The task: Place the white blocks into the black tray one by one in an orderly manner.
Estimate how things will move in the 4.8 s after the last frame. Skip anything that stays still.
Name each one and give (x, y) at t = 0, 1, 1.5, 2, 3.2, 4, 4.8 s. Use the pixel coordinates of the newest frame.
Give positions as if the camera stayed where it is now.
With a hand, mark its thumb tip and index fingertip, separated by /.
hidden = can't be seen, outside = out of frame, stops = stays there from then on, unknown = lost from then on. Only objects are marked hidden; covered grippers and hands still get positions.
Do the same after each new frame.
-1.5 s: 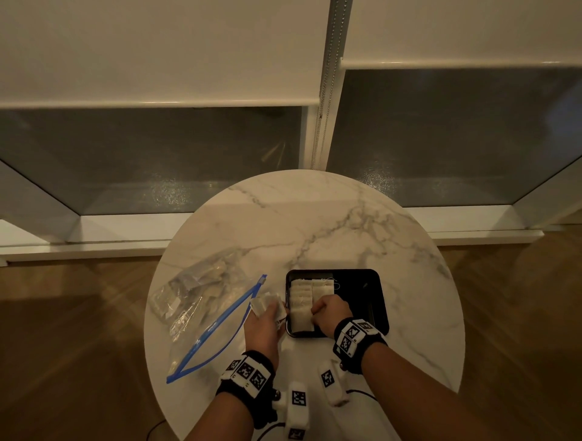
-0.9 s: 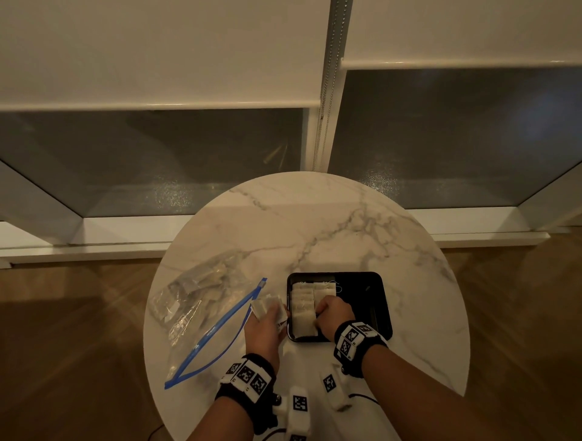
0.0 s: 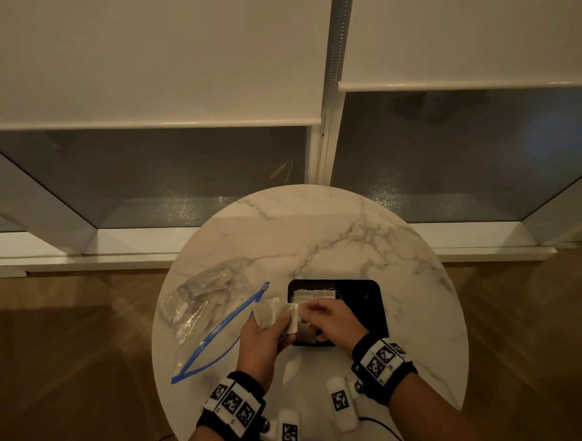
small stack of white sachets: (269, 315) (260, 318) (244, 312) (232, 317) (238, 331) stops
white square sachet: (290, 317) (291, 309) (312, 294) (330, 308) (325, 312) (325, 310) (321, 305)
left hand: (288, 313)/(286, 305) (278, 315)/(280, 311) (258, 305)/(264, 305) (242, 308)/(249, 305) (250, 320)/(256, 320) (249, 320)/(254, 319) (252, 319)/(259, 316)
right hand: (300, 309)/(299, 310) (295, 310)/(299, 306) (313, 301)/(310, 295) (341, 310)/(336, 301) (323, 314)/(332, 313) (333, 304)/(332, 304) (311, 325)/(310, 324)

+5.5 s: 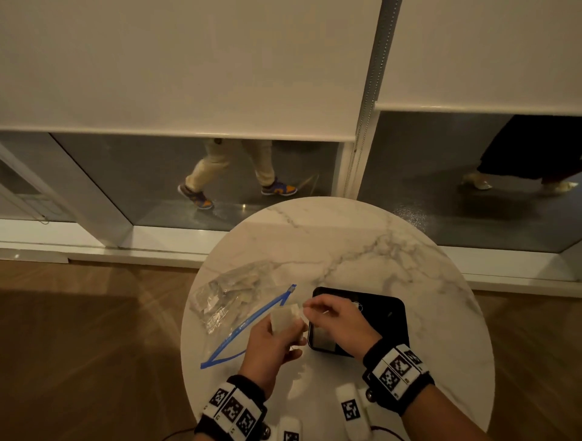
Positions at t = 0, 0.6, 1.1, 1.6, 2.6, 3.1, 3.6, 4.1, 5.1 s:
small stack of white sachets: (286, 318) (292, 322) (277, 324) (262, 328) (279, 332) (280, 335) (277, 338) (273, 338) (271, 337)
white square sachet: hidden (298, 309) (343, 303) (350, 327) (347, 327) stops
left hand: (301, 320)/(302, 318) (311, 330)/(309, 322) (274, 308)/(285, 308) (259, 319)/(269, 314) (275, 323)/(284, 319) (277, 326)/(286, 321) (275, 327)/(285, 323) (271, 327)/(279, 323) (268, 327)/(278, 324)
right hand: (304, 312)/(302, 309) (310, 309)/(311, 310) (356, 299)/(356, 295) (362, 333)/(356, 320) (357, 327)/(355, 321) (355, 333)/(357, 322) (351, 314)/(356, 324) (350, 318)/(353, 320) (346, 311)/(354, 316)

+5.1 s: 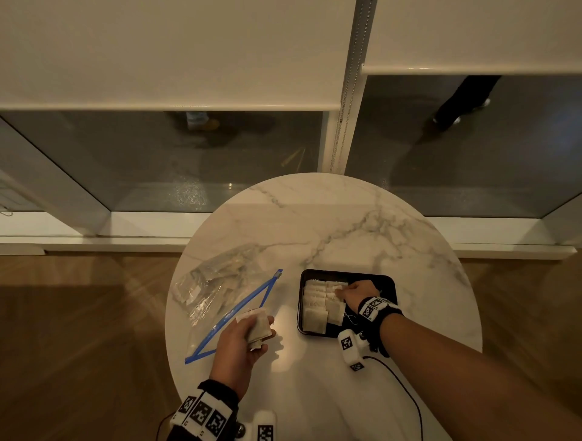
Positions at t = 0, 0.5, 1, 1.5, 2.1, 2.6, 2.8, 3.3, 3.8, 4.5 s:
small stack of white sachets: (257, 327) (255, 326) (255, 325) (256, 325) (257, 324) (258, 328) (258, 328) (259, 327) (261, 328) (272, 324)
left hand: (253, 318)/(264, 313) (250, 317)/(261, 312) (250, 315)/(260, 311) (252, 315)/(263, 310) (253, 315)/(263, 310) (254, 318)/(265, 313) (255, 318)/(265, 314) (255, 317)/(265, 313) (256, 318)/(268, 313) (278, 316)/(284, 311)
right hand: (335, 292)/(343, 296) (334, 289)/(341, 291) (340, 288)/(344, 291) (346, 287)/(349, 297) (346, 299)/(346, 297) (347, 301)/(349, 294) (344, 299)/(350, 293) (347, 308)/(349, 295) (351, 307)/(348, 294) (325, 294)/(325, 289)

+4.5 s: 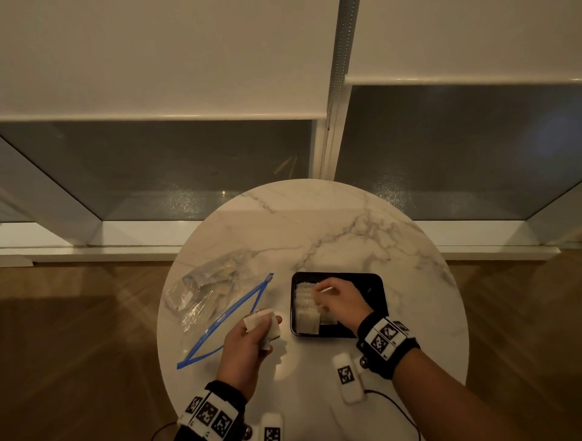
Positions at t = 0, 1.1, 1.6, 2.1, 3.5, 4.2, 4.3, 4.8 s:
white square sachet: hidden (328, 301) (333, 322) (330, 319) hidden hidden hidden hidden
white square sachet: hidden (248, 326) (255, 335) (271, 337) (345, 320) (336, 319) stops
left hand: (268, 318)/(274, 313) (253, 321)/(257, 304) (251, 324)/(264, 312) (267, 326)/(263, 316) (320, 319)/(317, 312) (327, 333)/(325, 322) (326, 333)/(324, 324) (326, 333)/(321, 337)
right hand: (314, 296)/(315, 291) (338, 297)/(338, 296) (339, 320)/(337, 319) (337, 317)/(333, 312) (348, 311)/(349, 314) (341, 317)/(342, 316) (340, 318)/(341, 317) (339, 312)/(343, 307)

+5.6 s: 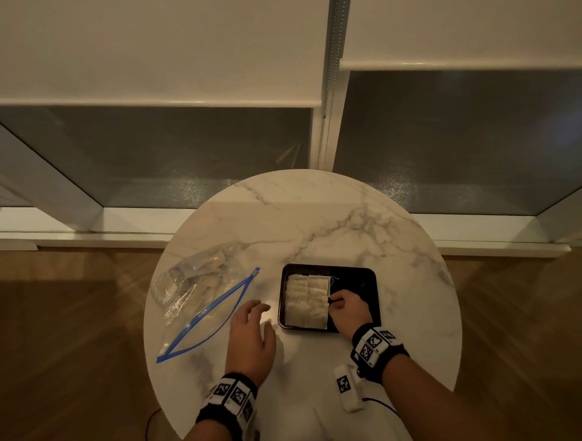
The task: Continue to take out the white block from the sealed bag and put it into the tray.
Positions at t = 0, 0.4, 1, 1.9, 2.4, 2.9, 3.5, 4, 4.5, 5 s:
clear zip bag with blue seal: (200, 295) (200, 295) (184, 279) (202, 282) (204, 280) (214, 276) (217, 276) (215, 273) (212, 270) (200, 265)
left hand: (269, 325)/(271, 308) (223, 342)/(229, 335) (165, 359)/(185, 316) (188, 343)/(182, 293) (189, 347)/(186, 294) (186, 358)/(195, 302) (183, 353)/(197, 297) unknown
right hand: (336, 306)/(331, 300) (316, 316)/(309, 308) (196, 338)/(194, 330) (215, 289)/(228, 285) (215, 281)/(223, 275) (229, 282)/(239, 279) (220, 291)/(237, 273) unknown

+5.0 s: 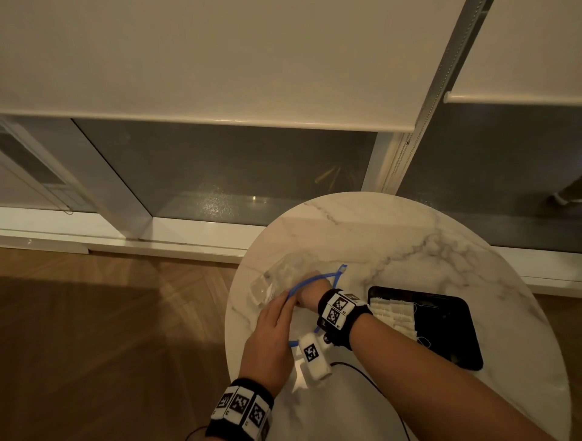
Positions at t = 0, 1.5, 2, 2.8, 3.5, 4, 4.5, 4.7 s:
handful of white sachets: hidden (435, 387) (448, 393) (363, 373) (371, 368) (343, 348) (345, 339) (346, 334)
white square sachet: hidden hidden (448, 397) (426, 364) (414, 370) (404, 374) (427, 362) (438, 370)
left hand: (281, 344)/(293, 293) (414, 352)/(447, 357) (428, 360)/(450, 361) (359, 353)/(365, 349) (370, 342)/(380, 341) (340, 325)/(348, 322) (343, 319)/(345, 314) (344, 314)/(348, 312)
right hand: (296, 284)/(294, 294) (449, 400)/(452, 411) (459, 394)/(468, 386) (445, 381)/(434, 339) (400, 387)/(372, 354) (401, 367)/(394, 370) (427, 360)/(414, 361) (433, 365)/(421, 368)

